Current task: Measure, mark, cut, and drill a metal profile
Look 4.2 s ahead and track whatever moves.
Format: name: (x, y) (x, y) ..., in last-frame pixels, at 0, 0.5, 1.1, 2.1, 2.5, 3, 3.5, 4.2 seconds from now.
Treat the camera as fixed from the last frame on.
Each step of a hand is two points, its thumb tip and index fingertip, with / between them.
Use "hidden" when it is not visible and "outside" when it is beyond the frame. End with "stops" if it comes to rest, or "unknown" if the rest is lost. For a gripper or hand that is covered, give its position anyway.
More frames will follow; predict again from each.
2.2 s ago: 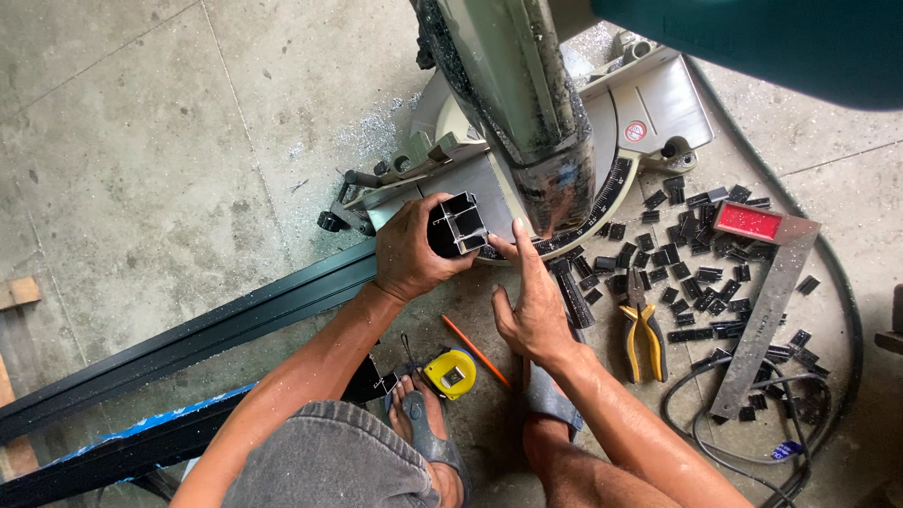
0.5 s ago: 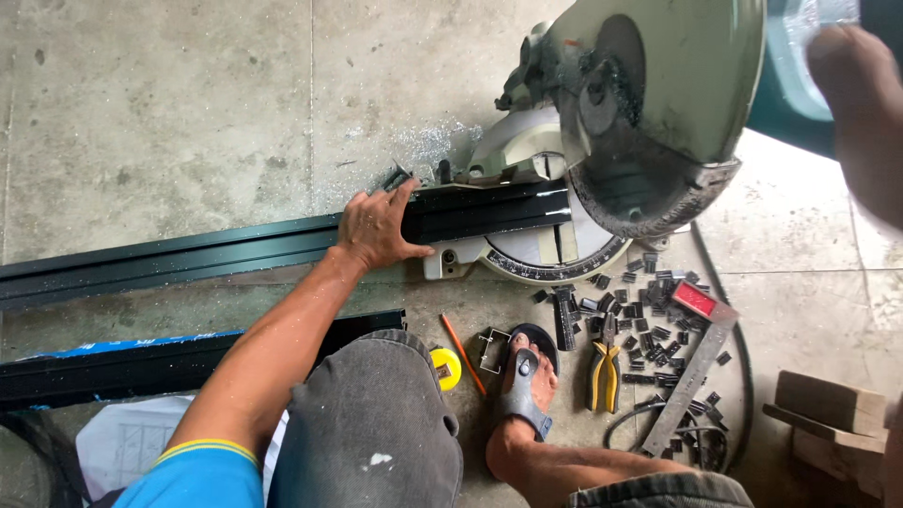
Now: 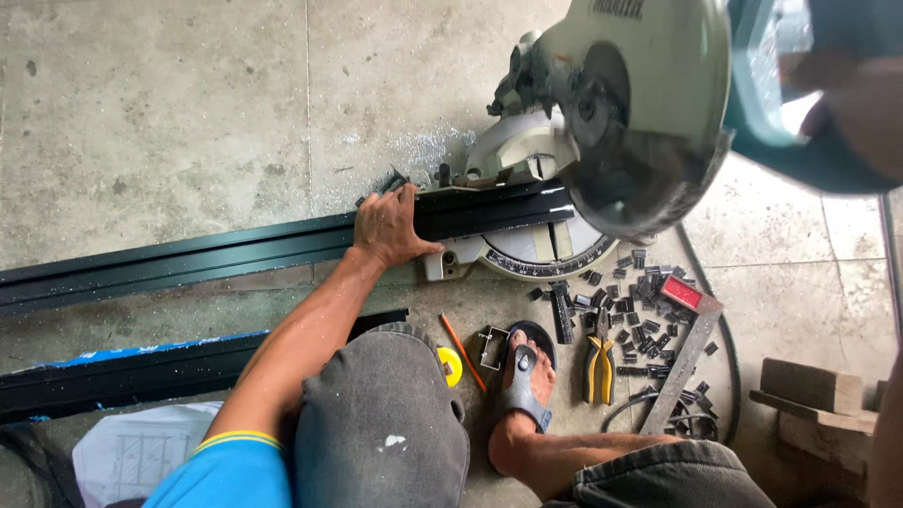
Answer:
long black metal profile with notched end: (282, 246) (276, 246) (276, 243) (268, 245) (266, 245) (262, 248) (255, 249) (253, 247)
Makita miter saw head with teal handle: (663, 106) (647, 150) (643, 155) (637, 159) (636, 159) (634, 163) stops
right hand: (854, 89)/(861, 132) (735, 222)/(832, 120) (720, 230)/(815, 143) (710, 239)/(796, 163) (708, 243)/(796, 168) (705, 248)/(790, 181) stops

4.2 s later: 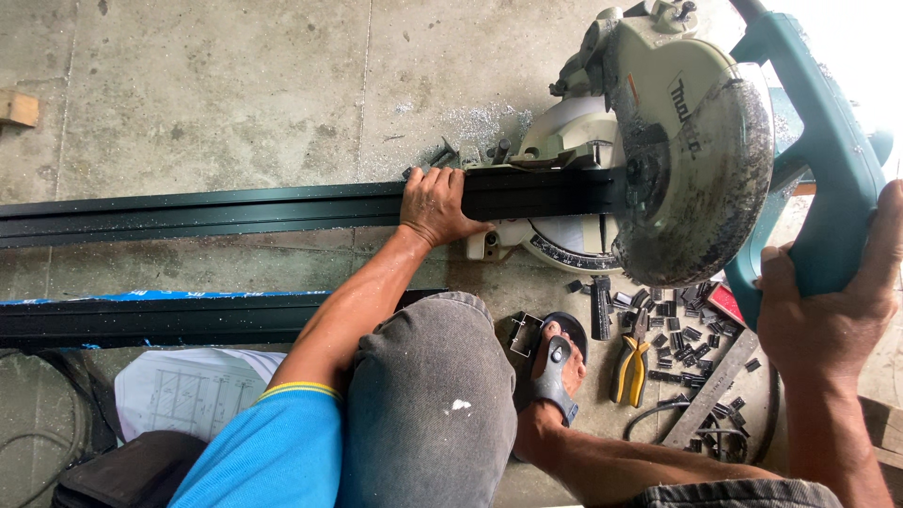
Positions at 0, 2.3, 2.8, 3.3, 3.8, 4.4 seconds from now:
long black metal profile with notched end: (303, 207) (298, 225) (309, 222) (321, 214) (333, 210) (376, 210)
small black profile offcut: (525, 334) (525, 334) (525, 334) (577, 253) (553, 222) (550, 226)
Makita miter saw head with teal handle: (707, 158) (740, 141) (748, 118) stops
left hand: (501, 233)/(457, 191) (419, 261)/(384, 211) (520, 268)/(521, 205) (541, 265)/(552, 194) (556, 253)/(559, 185) (559, 249)/(562, 200)
right hand: (779, 259)/(897, 195) (840, 195)/(863, 200) (558, 366)/(575, 285) (582, 289)/(598, 222) (571, 254)/(572, 184) (567, 325)/(585, 290)

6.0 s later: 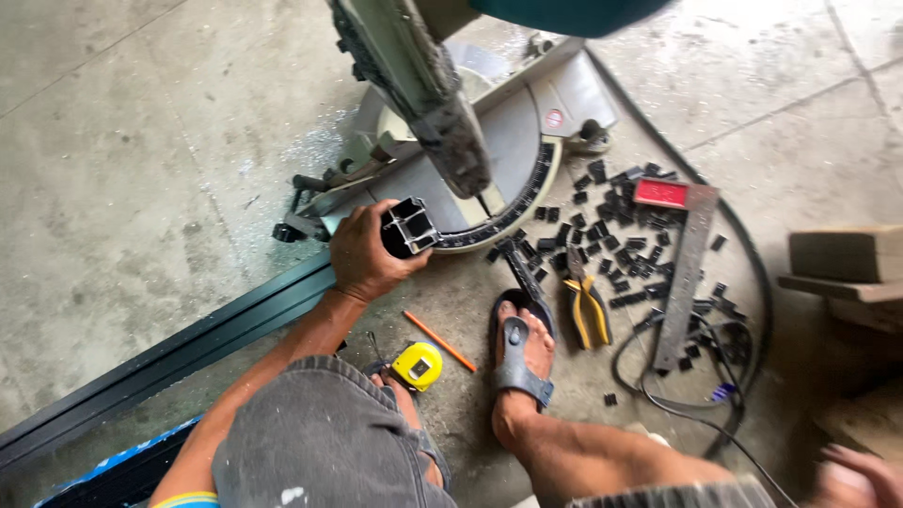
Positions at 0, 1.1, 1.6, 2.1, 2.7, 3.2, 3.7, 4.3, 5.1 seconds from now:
long black metal profile with notched end: (219, 332) (153, 372) (151, 376) (160, 372) (154, 375) stops
small black profile offcut: (412, 227) (409, 223) (408, 227) (410, 229) (407, 240) (407, 240) (409, 242) stops
teal electric drill: hidden hidden hidden (374, 297) (283, 239) (300, 239) (304, 238) stops
left hand: (426, 251)/(394, 209) (424, 264)/(388, 211) (420, 265)/(385, 215) (422, 267)/(386, 217) (421, 270)/(384, 223) (420, 269)/(384, 225) (420, 270)/(385, 224) (418, 268)/(381, 223) (416, 264)/(377, 225)
right hand: (764, 490)/(758, 447) (298, 80)/(356, 77) unknown

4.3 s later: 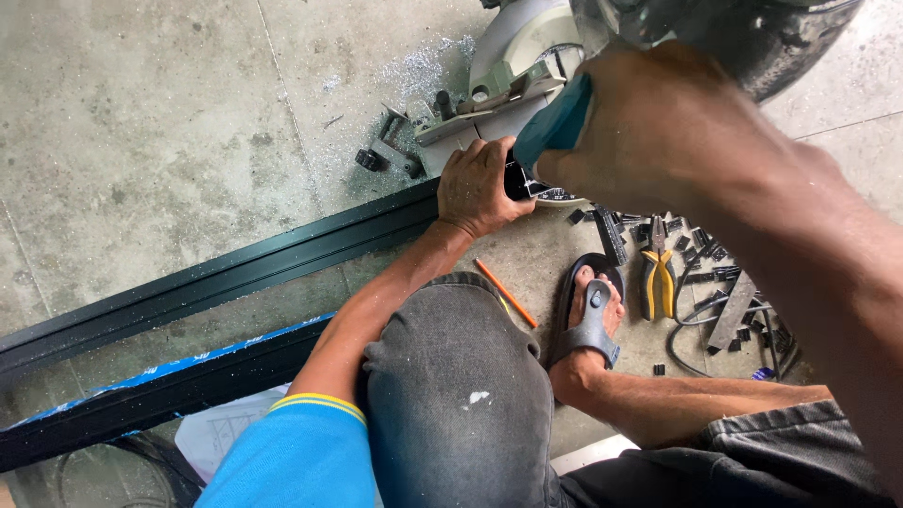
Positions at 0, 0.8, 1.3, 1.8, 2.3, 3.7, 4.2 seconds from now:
small black profile offcut: (525, 176) (526, 180) (518, 186) (517, 187) (515, 190) (517, 163) (513, 163)
teal electric drill: (556, 123) (560, 120) (563, 114) (560, 114) (562, 115) (594, 144) (568, 152)
left hand: (527, 203)/(511, 147) (530, 198)/(511, 148) (535, 201)/(505, 149) (534, 199)/(503, 150) (532, 201)/(501, 163) (527, 204)/(515, 147) (513, 199)/(512, 146)
right hand: (546, 172)/(594, 137) (560, 160)/(596, 145) (573, 163)/(594, 138) (586, 159)/(595, 137) (598, 170)/(595, 140) (598, 196)/(639, 165) (577, 202)/(608, 184)

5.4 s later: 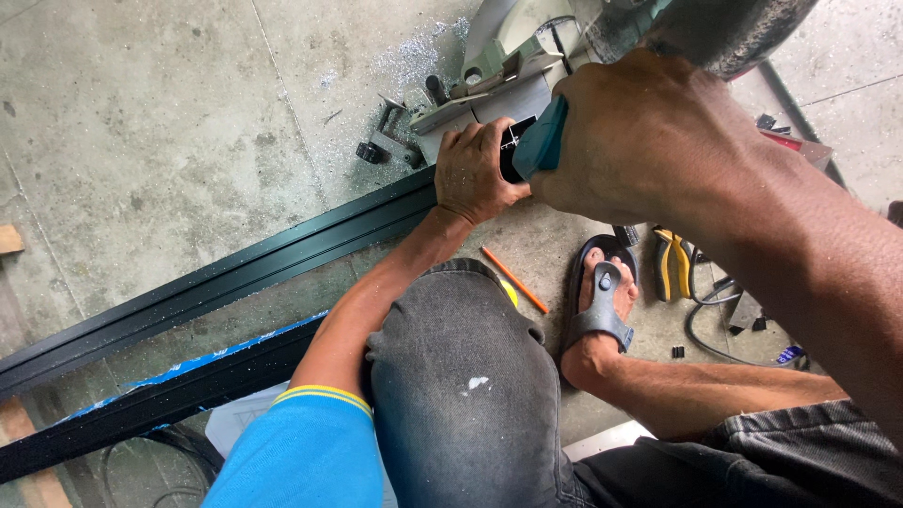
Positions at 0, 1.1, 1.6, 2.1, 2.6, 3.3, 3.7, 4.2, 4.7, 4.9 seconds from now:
long black metal profile with notched end: (268, 265) (268, 262) (276, 261) (262, 262) (257, 265) stops
small black profile offcut: (515, 145) (510, 148) (523, 152) (455, 219) (457, 221) (455, 213) stops
teal electric drill: (543, 138) (545, 139) (614, 124) (581, 138) (552, 143) (549, 137) (516, 149) (520, 113) stops
left hand: (535, 191)/(510, 131) (526, 190)/(510, 132) (542, 191)/(513, 134) (464, 259)/(457, 200) (460, 257)/(442, 200) (459, 253)/(437, 196) stops
right hand: (558, 186)/(597, 168) (556, 193)/(592, 170) (597, 199)/(632, 140) (576, 202)/(606, 153) (546, 194)/(589, 162) (532, 185)/(582, 156) (514, 203)/(548, 165) (508, 166)/(547, 123) (509, 156)/(548, 121) (508, 158)/(538, 116)

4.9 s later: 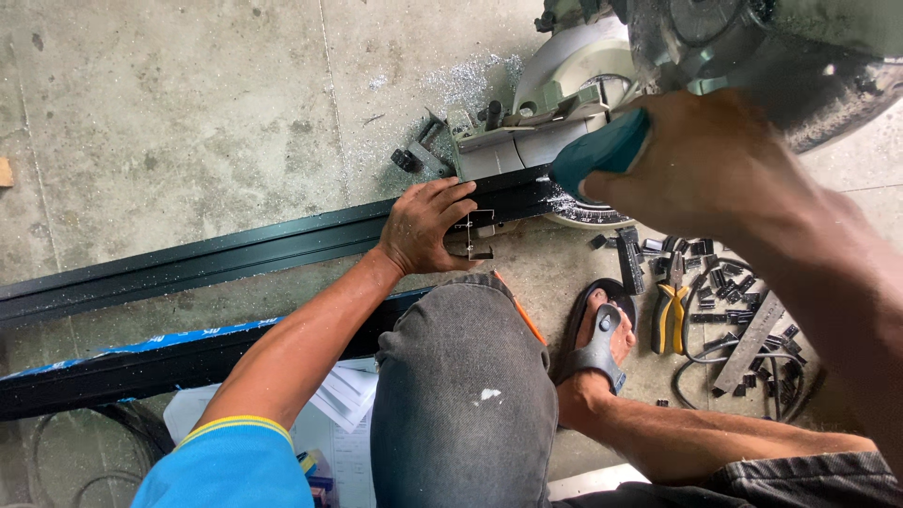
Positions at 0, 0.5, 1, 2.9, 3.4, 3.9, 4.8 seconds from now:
long black metal profile with notched end: (282, 247) (280, 245) (317, 265) (94, 374) (95, 302) (118, 192) (188, 137)
long black metal profile with blue film: (190, 365) (190, 365) (190, 365) (190, 365) (190, 365) (190, 365) (204, 342)
small black profile offcut: (474, 236) (472, 231) (428, 204) (383, 347) stops
teal electric drill: (601, 152) (566, 171) outside hidden hidden hidden hidden
left hand: (486, 272)/(474, 213) (485, 268)/(474, 210) (488, 254)/(482, 188) (458, 308)/(423, 257) (342, 255)/(327, 205) (260, 196)/(227, 138) (310, 359)/(287, 292)
right hand: (586, 191)/(613, 159) (570, 214)/(596, 185) outside unknown

